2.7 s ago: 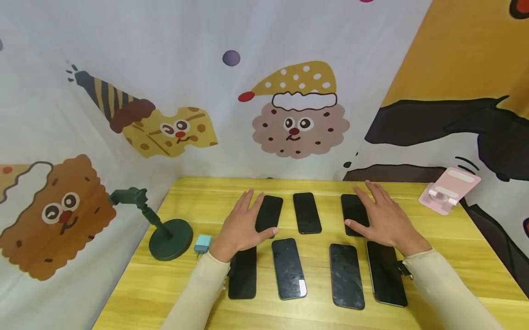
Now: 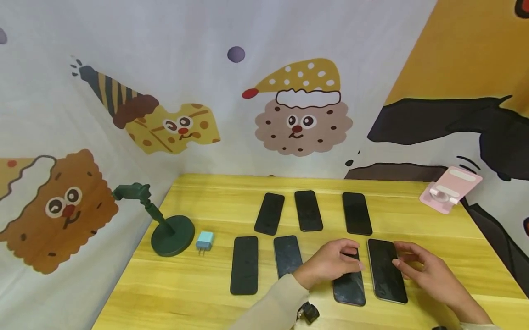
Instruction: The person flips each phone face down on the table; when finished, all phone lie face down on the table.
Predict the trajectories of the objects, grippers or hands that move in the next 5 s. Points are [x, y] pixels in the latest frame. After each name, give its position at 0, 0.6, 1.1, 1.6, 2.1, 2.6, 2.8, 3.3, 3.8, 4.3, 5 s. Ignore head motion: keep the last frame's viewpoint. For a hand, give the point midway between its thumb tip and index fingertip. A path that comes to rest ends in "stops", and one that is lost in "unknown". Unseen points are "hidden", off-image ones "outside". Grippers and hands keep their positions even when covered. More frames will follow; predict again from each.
white smartphone: [387, 270] [387, 270] [387, 270] [387, 270] [380, 271] [384, 272] [386, 272] [389, 273] [390, 269] [396, 268] [402, 265]
left hand: [365, 256] [374, 258] [375, 260] [373, 259] [372, 259] [373, 267] [373, 264] [373, 263] [387, 263] stops
right hand: [395, 253] [395, 252] [396, 254] [393, 255] [386, 258] [391, 257] [391, 257] [394, 257] [386, 257] [389, 251] [405, 248]

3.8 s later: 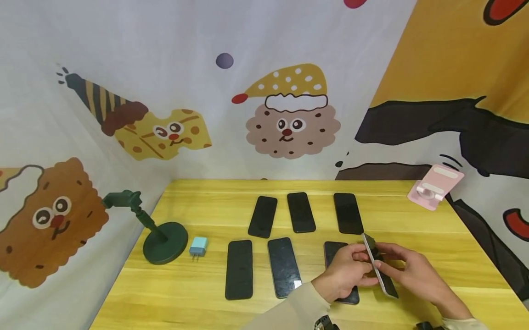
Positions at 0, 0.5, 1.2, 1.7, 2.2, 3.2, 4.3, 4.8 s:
white smartphone: [380, 266] [386, 265] [392, 262] [388, 262] [381, 263] stops
left hand: [378, 260] [384, 259] [381, 259] [378, 256] [379, 257] [371, 255] [328, 252] [326, 250]
right hand: [376, 254] [379, 248] [394, 244] [396, 247] [389, 251] [389, 251] [350, 251] [346, 250]

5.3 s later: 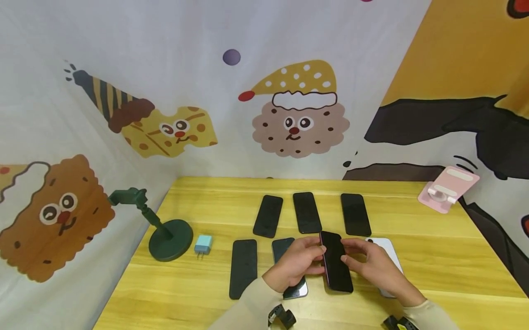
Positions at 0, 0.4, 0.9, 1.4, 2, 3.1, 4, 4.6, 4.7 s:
pink smartphone: [336, 262] [334, 259] [335, 256] [344, 258] [344, 253] [344, 263] stops
left hand: [329, 246] [328, 244] [333, 242] [342, 246] [336, 246] [333, 254] [321, 251] [289, 246] [284, 246]
right hand: [342, 249] [337, 247] [336, 240] [341, 240] [348, 237] [356, 251] [344, 246] [311, 238] [307, 239]

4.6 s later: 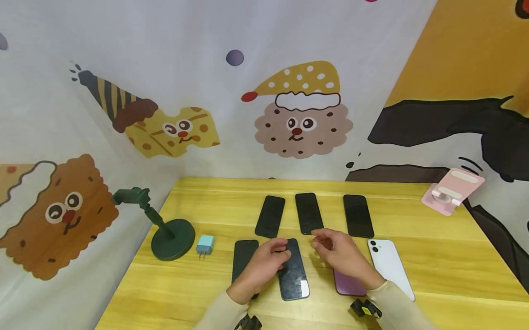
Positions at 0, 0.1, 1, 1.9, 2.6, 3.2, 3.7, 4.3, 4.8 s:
teal smartphone: [292, 270] [292, 270] [292, 268] [291, 265] [298, 266] [300, 263] [298, 256] [299, 260] [302, 263]
left hand: [292, 247] [286, 247] [278, 245] [288, 244] [298, 251] [291, 249] [288, 246] [291, 248] [295, 249]
right hand: [313, 239] [310, 240] [300, 251] [294, 249] [298, 248] [304, 246] [305, 242] [309, 248] [310, 252]

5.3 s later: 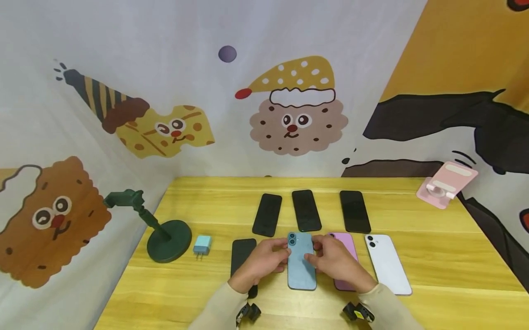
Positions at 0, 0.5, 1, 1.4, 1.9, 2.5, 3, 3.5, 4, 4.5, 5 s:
black smartphone: [243, 268] [243, 268] [243, 268] [243, 268] [245, 269] [245, 266] [250, 265] [257, 267] [264, 267] [261, 261] [256, 262]
left hand: [292, 246] [278, 243] [250, 243] [233, 247] [231, 248] [236, 247] [246, 245] [258, 246] [264, 250] [253, 247] [248, 247]
right hand: [309, 251] [304, 240] [281, 240] [266, 244] [261, 249] [259, 249] [260, 251] [263, 247] stops

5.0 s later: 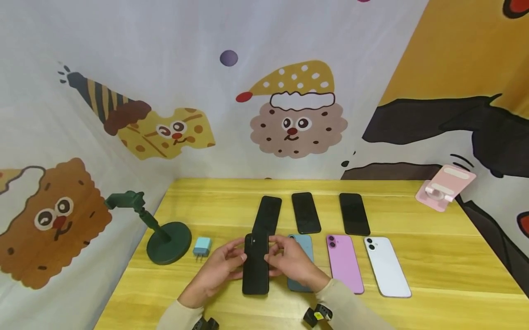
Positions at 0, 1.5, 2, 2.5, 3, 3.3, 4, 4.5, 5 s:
black smartphone: [267, 217] [267, 217] [267, 217] [267, 216] [264, 213] [262, 212] [268, 210] [273, 210] [272, 206]
left hand: [248, 248] [247, 242] [254, 217] [258, 210] [253, 211] [255, 210] [267, 205] [273, 208] [264, 206]
right hand: [266, 248] [271, 243] [274, 221] [278, 212] [275, 209] [270, 212] [271, 204] [275, 205] [277, 203]

